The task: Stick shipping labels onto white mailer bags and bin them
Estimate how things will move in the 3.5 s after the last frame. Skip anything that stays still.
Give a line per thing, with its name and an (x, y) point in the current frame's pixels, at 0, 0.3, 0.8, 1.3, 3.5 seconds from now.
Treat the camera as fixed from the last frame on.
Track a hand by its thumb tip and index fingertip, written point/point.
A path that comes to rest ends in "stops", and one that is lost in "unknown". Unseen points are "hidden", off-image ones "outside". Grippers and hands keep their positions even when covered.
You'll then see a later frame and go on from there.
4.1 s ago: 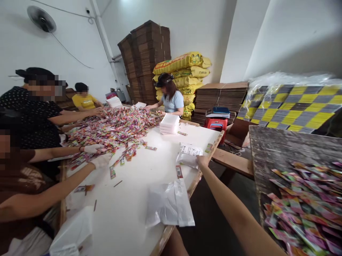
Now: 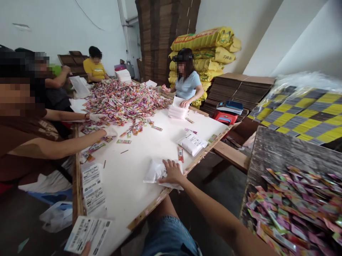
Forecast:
white mailer bag: (192, 144) (190, 142) (187, 142) (184, 142) hidden
right hand: (160, 180)/(165, 161) (195, 143)/(203, 143) unknown

